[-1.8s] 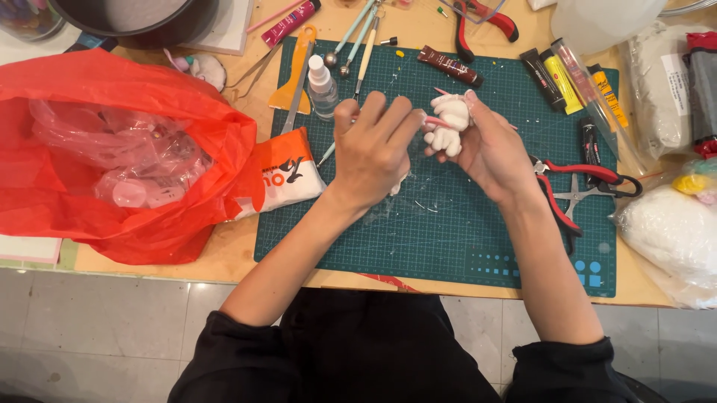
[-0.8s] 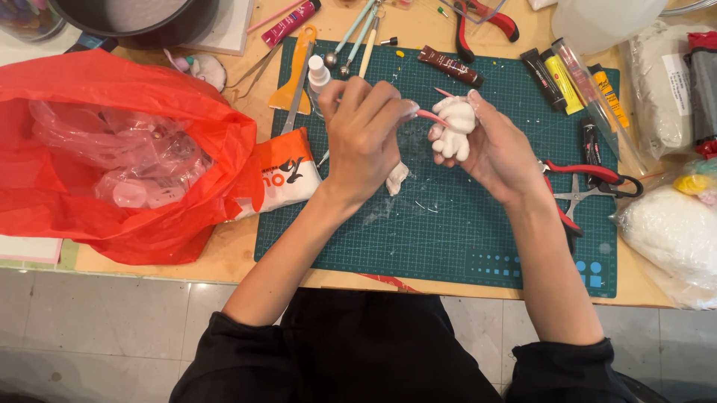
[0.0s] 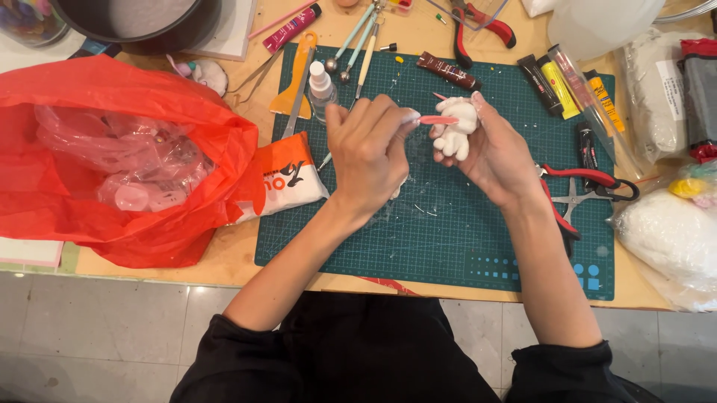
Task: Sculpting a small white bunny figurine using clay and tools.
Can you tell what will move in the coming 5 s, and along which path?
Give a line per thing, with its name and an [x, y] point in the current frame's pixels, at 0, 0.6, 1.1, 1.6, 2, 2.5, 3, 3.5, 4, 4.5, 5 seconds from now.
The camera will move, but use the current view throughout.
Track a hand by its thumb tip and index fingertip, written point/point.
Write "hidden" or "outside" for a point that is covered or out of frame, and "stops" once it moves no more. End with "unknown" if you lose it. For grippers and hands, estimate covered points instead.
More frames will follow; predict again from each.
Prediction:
white clay bunny figurine: [456, 128] [458, 126] [458, 120] [452, 115] [453, 116] [456, 119] [454, 121] [455, 123] [454, 123] [466, 113] [459, 128]
pink sculpting tool with curved tip: [422, 120] [421, 120] [420, 118] [435, 127] [431, 123] [416, 114] [432, 129] [425, 124] [422, 124] [422, 126] [421, 150]
left hand: [410, 121]/[411, 116] [413, 120]/[411, 119] [412, 121]/[411, 117] [420, 139]/[429, 120] [415, 134]/[422, 118] [401, 123]/[408, 113] [413, 128]/[420, 120] [403, 124]/[415, 116] [404, 125]/[412, 117] [413, 133]/[413, 126] [414, 151]/[415, 147]
right hand: [480, 96]/[440, 111] [485, 92]/[446, 106] [488, 89]/[447, 99] [480, 96]/[449, 87] [482, 96]/[450, 87] [482, 98]/[447, 93] [475, 100]/[441, 96] [477, 98]/[440, 100] [479, 98]/[440, 100] [493, 86]/[455, 83] [480, 106]/[456, 112]

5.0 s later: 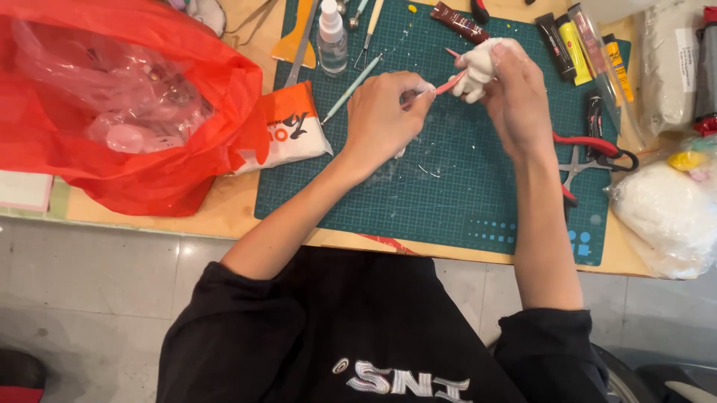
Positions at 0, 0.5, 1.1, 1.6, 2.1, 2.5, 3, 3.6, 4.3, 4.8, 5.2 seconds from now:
white clay bunny figurine: [477, 69] [475, 64] [477, 59] [476, 56] [478, 59] [482, 55] [474, 60] [474, 59] [470, 71] [465, 76] [465, 76]
pink sculpting tool with curved tip: [437, 91] [434, 92] [434, 74] [438, 76] [443, 78] [430, 79] [439, 80] [432, 60] [437, 68] [444, 70] [449, 70]
left hand: [431, 90]/[431, 88] [423, 95]/[426, 94] [427, 80]/[425, 81] [430, 86]/[425, 86] [437, 83]/[433, 81] [424, 84]/[420, 83] [425, 100]/[430, 86] [423, 63]/[419, 61] [422, 73]/[424, 66] [425, 74]/[434, 65] [423, 78]/[440, 63]
right hand: [502, 46]/[476, 53] [501, 46]/[478, 43] [513, 37]/[479, 39] [515, 36]/[483, 38] [515, 38]/[480, 39] [523, 36]/[487, 38] [505, 42]/[479, 41] [510, 37]/[477, 39] [504, 40]/[467, 50] [496, 44]/[459, 57] [497, 41]/[459, 57]

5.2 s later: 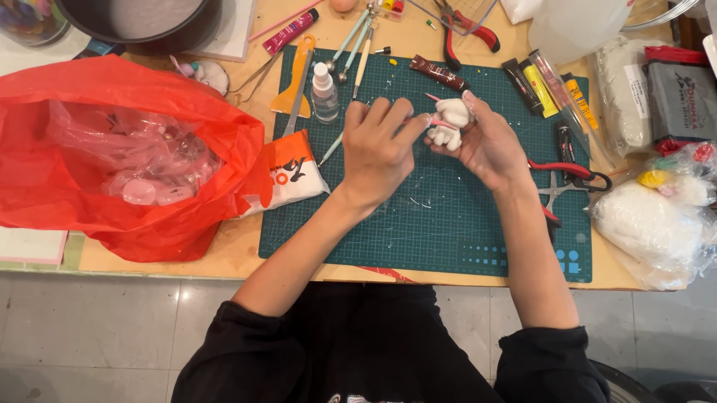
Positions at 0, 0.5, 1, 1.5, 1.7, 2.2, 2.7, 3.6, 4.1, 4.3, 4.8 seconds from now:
left hand: [410, 129]/[425, 116] [414, 134]/[424, 116] [410, 130]/[420, 113] [407, 124]/[416, 112] [415, 120]/[420, 113] [412, 132]/[423, 119] [419, 129]/[430, 117] [417, 124]/[429, 114] [410, 125]/[421, 116] [422, 119]/[422, 117] [415, 126]/[426, 119]

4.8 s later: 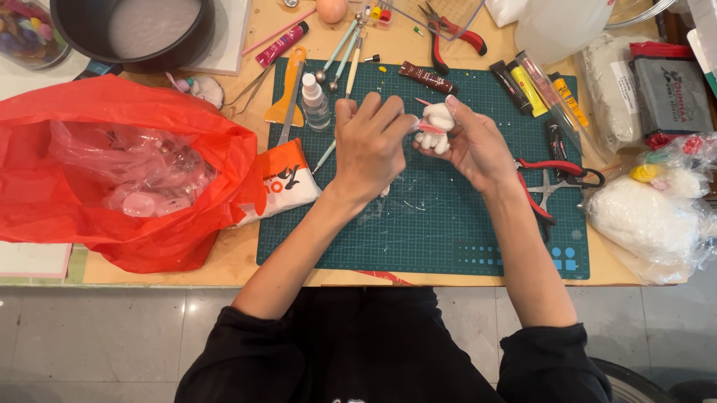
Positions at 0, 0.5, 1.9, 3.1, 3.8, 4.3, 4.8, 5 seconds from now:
pink sculpting tool with curved tip: [420, 125] [430, 126] [432, 122] [416, 116] [416, 115] [412, 115] [404, 113] [405, 114]
left hand: [401, 131]/[411, 124] [413, 134]/[417, 125] [419, 133]/[416, 131] [403, 120]/[405, 114] [397, 126]/[406, 114] [394, 120]/[403, 112] [394, 113]/[395, 111] [397, 113]/[396, 111]
right hand: [456, 99]/[429, 114] [453, 100]/[430, 109] [453, 102]/[440, 103] [450, 101]/[422, 109] [450, 102]/[422, 112] stops

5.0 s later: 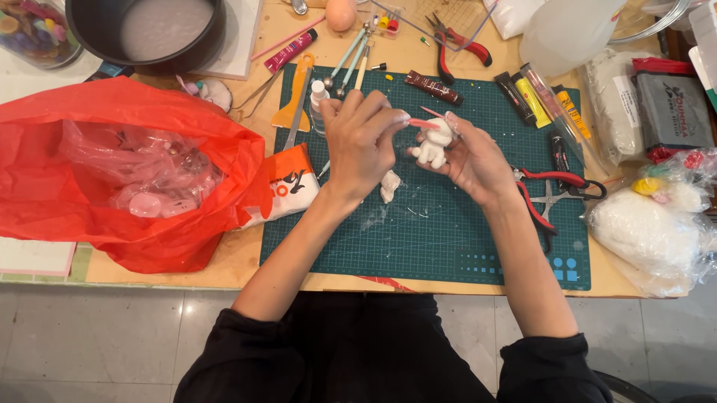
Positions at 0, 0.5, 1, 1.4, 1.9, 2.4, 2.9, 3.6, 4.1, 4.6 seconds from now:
white clay bunny figurine: [434, 143] [430, 140] [432, 138] [432, 138] [432, 138] [433, 136] [431, 141] [436, 140] [442, 136] [445, 134]
pink sculpting tool with curved tip: [411, 122] [420, 132] [427, 127] [431, 133] [432, 134] [430, 122] [409, 127] [405, 133] [400, 134] [399, 134]
left hand: [403, 121]/[402, 120] [402, 132]/[409, 127] [404, 137]/[414, 124] [406, 139]/[417, 127] [401, 134]/[412, 125] [403, 131]/[414, 117] [408, 120]/[406, 118] [405, 129]/[405, 126] stops

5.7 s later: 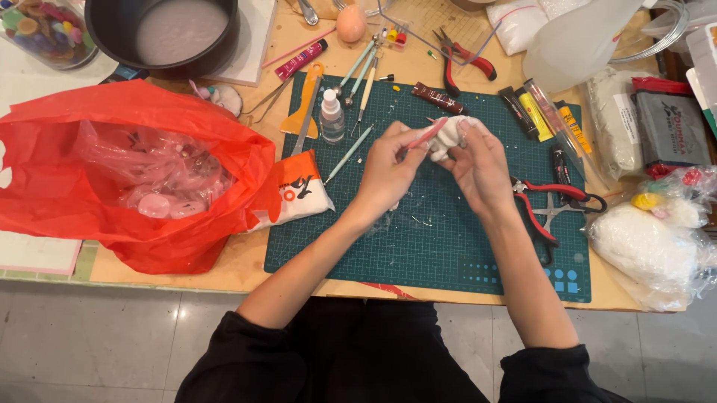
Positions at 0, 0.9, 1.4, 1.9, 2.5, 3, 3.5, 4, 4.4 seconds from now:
white clay bunny figurine: [449, 135] [450, 130] [444, 135] [454, 124] [457, 123] [455, 122] [457, 120] [456, 124] [464, 125]
pink sculpting tool with curved tip: [417, 142] [399, 135] [380, 144] stops
left hand: [425, 147]/[436, 131] [433, 137]/[421, 109] [427, 140]/[418, 128] [435, 162]/[441, 146] [444, 169]/[446, 150] [438, 157]/[426, 137] [429, 156]/[424, 131] [440, 172]/[448, 118] [448, 182]/[458, 142]
right hand: [465, 123]/[448, 122] [475, 111]/[448, 115] [464, 117]/[440, 121] [482, 110]/[456, 110] [482, 110]/[457, 109] [478, 116]/[459, 109] [487, 112]/[465, 106] [483, 115]/[460, 110] [484, 117]/[458, 111]

